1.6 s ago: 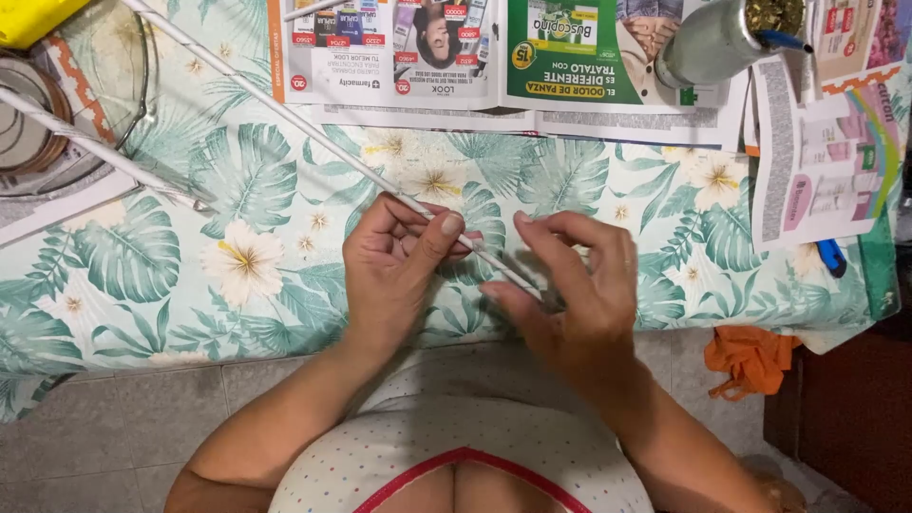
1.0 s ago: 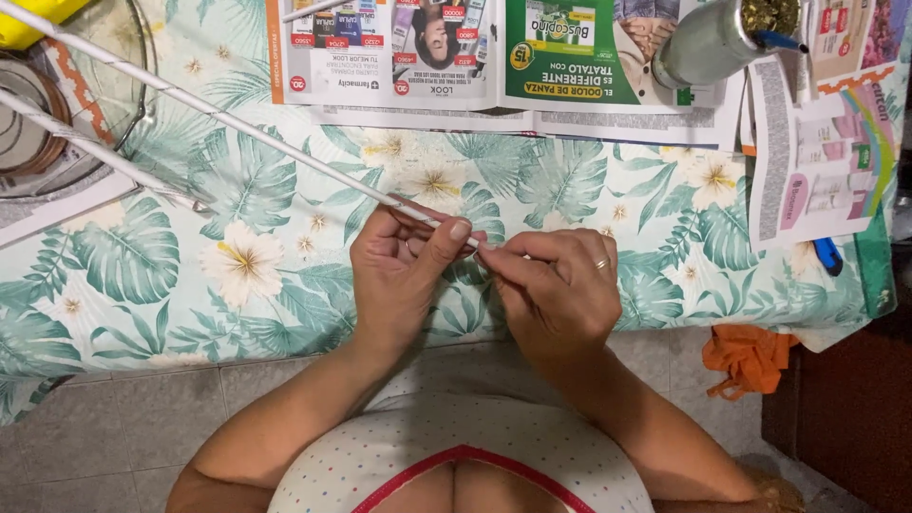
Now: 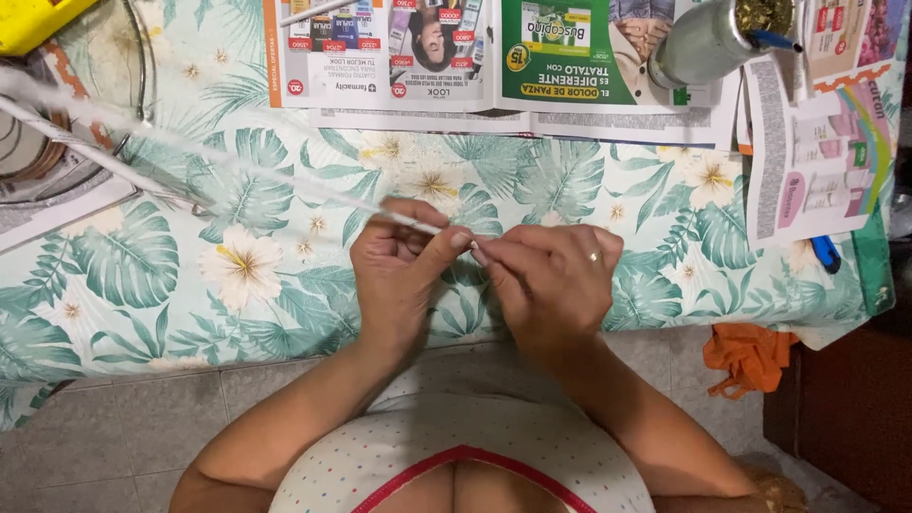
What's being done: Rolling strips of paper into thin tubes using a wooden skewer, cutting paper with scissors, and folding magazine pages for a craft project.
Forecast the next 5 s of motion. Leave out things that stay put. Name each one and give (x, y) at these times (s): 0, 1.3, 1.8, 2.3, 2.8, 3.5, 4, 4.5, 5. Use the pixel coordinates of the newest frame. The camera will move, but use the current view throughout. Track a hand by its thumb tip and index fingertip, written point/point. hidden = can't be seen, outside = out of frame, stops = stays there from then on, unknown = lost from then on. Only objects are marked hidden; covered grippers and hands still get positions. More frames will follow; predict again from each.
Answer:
rolled white paper tube with orange tip: (242, 164) (333, 138) (334, 145) (305, 137) (278, 165) (261, 189) (274, 138) (395, 120) (365, 137)
left hand: (464, 233)/(443, 219) (475, 228)/(484, 223) (472, 230)/(482, 228) (466, 228)/(477, 224) (472, 235)/(474, 232) (477, 238)/(475, 226) (480, 224)/(477, 213) (507, 230)/(511, 220) (530, 231)/(522, 222)
right hand: (484, 239)/(485, 245) (504, 297)/(508, 257) (495, 302)/(505, 246) (499, 293)/(531, 222) (499, 257)/(505, 247) (515, 248)/(512, 247) (515, 249)/(510, 261) (528, 273)/(516, 294) (536, 268)/(544, 251)

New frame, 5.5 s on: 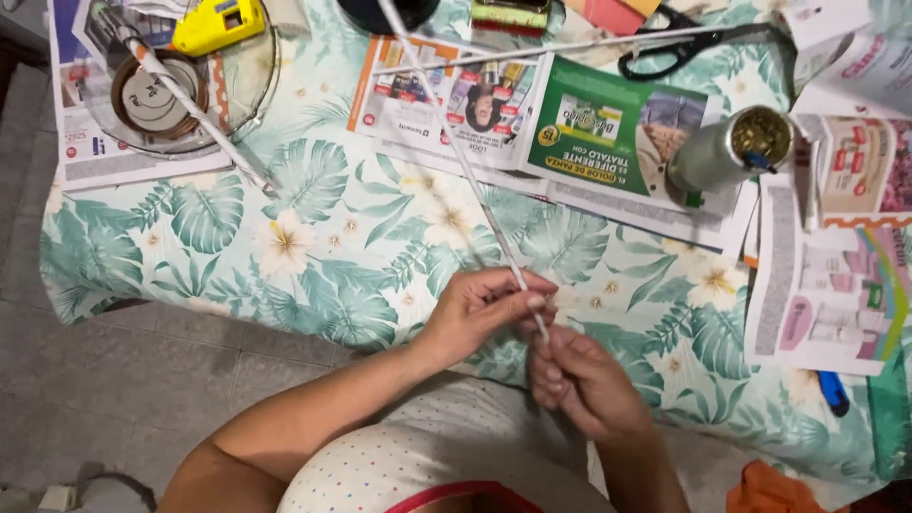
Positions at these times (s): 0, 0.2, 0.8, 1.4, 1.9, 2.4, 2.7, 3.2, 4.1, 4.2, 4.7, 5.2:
rolled white paper tube with orange tip: (459, 154) (471, 163) (389, 285) (360, 278) (321, 253) (274, 261) (319, 293) (358, 307) (448, 332) (447, 332) (368, 328) (362, 337)
thin wooden skewer: hidden hidden hidden (619, 380) (578, 360) (650, 331) (704, 309) stops
left hand: (538, 301)/(546, 304) (530, 316)/(560, 294) (492, 316)/(548, 303) (459, 330)/(478, 317) (412, 274)/(443, 285) (357, 264)/(376, 247) (376, 298)/(385, 277) (403, 318)/(412, 303) (474, 327)/(487, 317) (477, 326)/(493, 314) (461, 343)/(470, 335) (480, 353)/(480, 334)
right hand: (549, 340)/(548, 358) (548, 351)/(541, 370) (600, 362)/(590, 363) (647, 378)/(616, 373) (741, 416)/(702, 390) unknown

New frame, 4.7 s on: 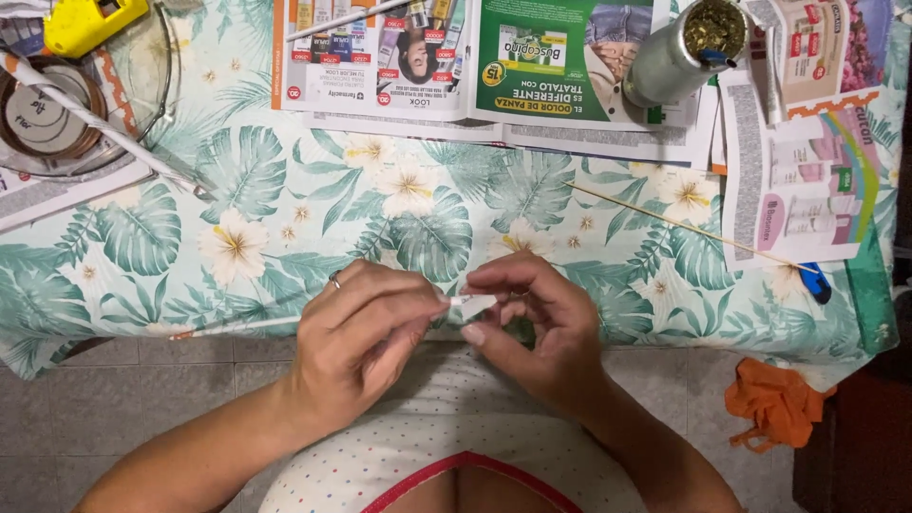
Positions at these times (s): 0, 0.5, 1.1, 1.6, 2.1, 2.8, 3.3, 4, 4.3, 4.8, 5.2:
rolled white paper tube with orange tip: (331, 316) (325, 327) (321, 313) (300, 306) (365, 299) (414, 286) (514, 254) (304, 244) (316, 267) (342, 280) (345, 285)
scissors with black and red handles: hidden hidden hidden hidden hidden (805, 214) (805, 214) (787, 225) (703, 311) (616, 301) (563, 300)
folded magazine pages with pink and purple ads: (799, 178) (799, 178) (799, 178) (799, 178) (799, 178) (792, 101) (784, 77) (772, 43) stops
left hand: (433, 311)/(441, 301) (455, 317)/(450, 298) (445, 315)/(454, 295) (399, 301)/(405, 286) (467, 294)/(480, 280) (512, 280)/(526, 268) (513, 256)/(521, 251) (481, 240)/(482, 237) (477, 241)/(480, 223) (489, 252)/(504, 232) (488, 245)/(500, 231)
right hand: (470, 326)/(476, 282) (475, 304)/(478, 297) (497, 289)/(500, 295) (485, 275)/(489, 279) (505, 293)/(499, 257) (872, 98)/(891, 91) unknown

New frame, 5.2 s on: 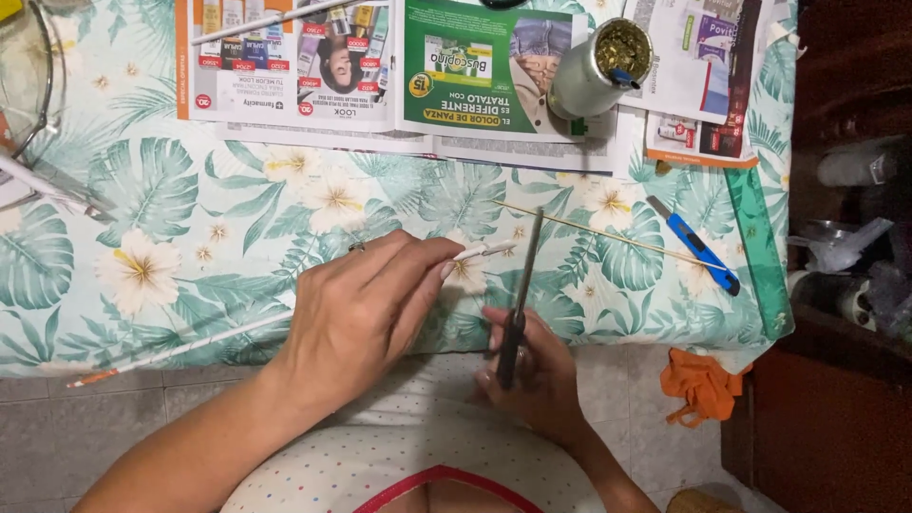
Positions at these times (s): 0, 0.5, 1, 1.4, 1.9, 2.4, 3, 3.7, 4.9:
rolled white paper tube with orange tip: (289, 315) (287, 324) (293, 325) (326, 322) (311, 341) (271, 347) (363, 265) (463, 247) (401, 5)
scissors with black and red handles: (519, 306) (510, 304) (523, 308) (611, 288) (644, 217) stops
left hand: (442, 264)/(453, 249) (477, 294)/(487, 276) (492, 304)/(504, 287) (495, 314)/(514, 301) (474, 341)/(485, 326) (440, 363)/(450, 345) (322, 271)/(324, 260) (224, 274)/(211, 246) (224, 45)/(221, 28)
right hand: (480, 366)/(488, 316) (480, 355)/(483, 313) (499, 363)/(493, 326) (575, 318)/(579, 310) (615, 280)/(625, 263) (482, 350)/(488, 338) (627, 242)/(625, 244) (704, 224)/(700, 246) (589, 176)/(656, 139)

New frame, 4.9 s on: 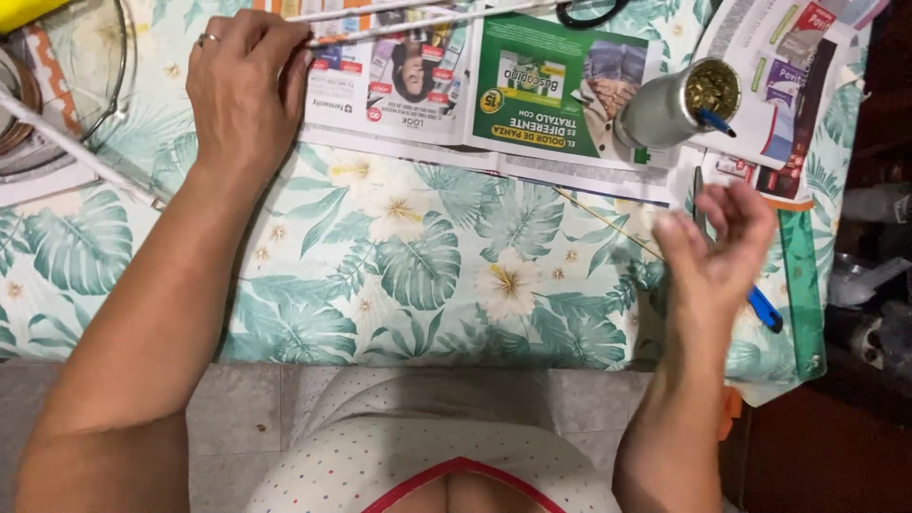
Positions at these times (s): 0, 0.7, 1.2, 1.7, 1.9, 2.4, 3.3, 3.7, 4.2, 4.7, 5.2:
metal mate cup with blue straw: (678, 105) (601, 247) (513, 431) (506, 431) (507, 430) (505, 412) outside outside outside stops
magazine sheet with green ad and orange edge: (473, 80) (473, 80) (473, 80) (473, 80) (473, 80) (473, 80) (473, 80) (473, 80) (473, 80) (492, 103) (460, 99)
left hand: (303, 45)/(303, 28) (480, 147)/(491, 122) (470, 157)/(476, 144) (470, 159)/(478, 140) (471, 158)/(478, 141) (469, 157)/(478, 138) (463, 155)/(479, 133) (458, 148)/(478, 129) (471, 155)/(477, 143) (439, 167)/(438, 173) (451, 147)/(465, 122)
right hand: (667, 214)/(738, 183) (553, 235)/(643, 182) (534, 439)/(528, 407) (545, 464)/(551, 437) (548, 468)/(549, 435) (549, 457)/(551, 409) unknown

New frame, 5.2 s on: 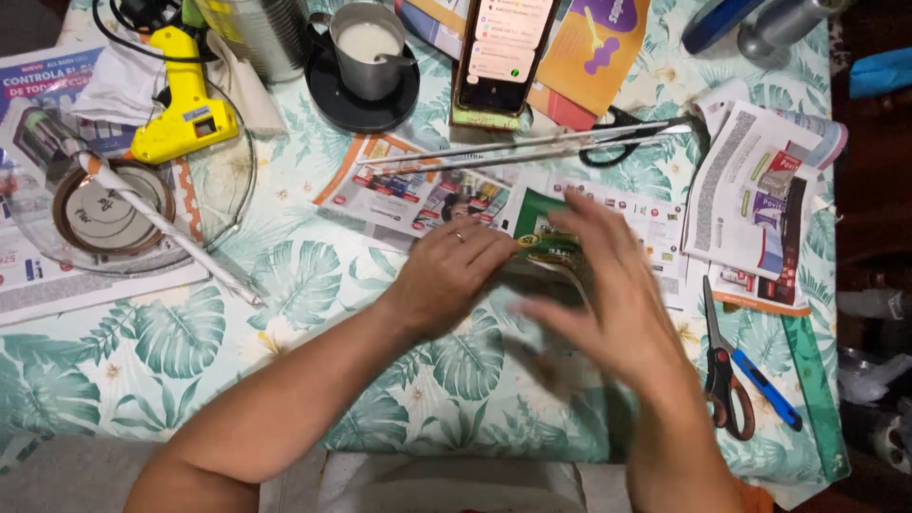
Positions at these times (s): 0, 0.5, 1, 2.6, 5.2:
magazine sheet with green ad and orange edge: (510, 225) (509, 417) (472, 355) (464, 339) hidden
left hand: (507, 264)/(519, 246) (542, 382)/(531, 359) (337, 292)/(345, 252) (521, 424)/(525, 413) unknown
right hand: (524, 298)/(554, 215) (702, 388)/(712, 383) (620, 376)/(658, 361) (709, 374)/(701, 377) unknown

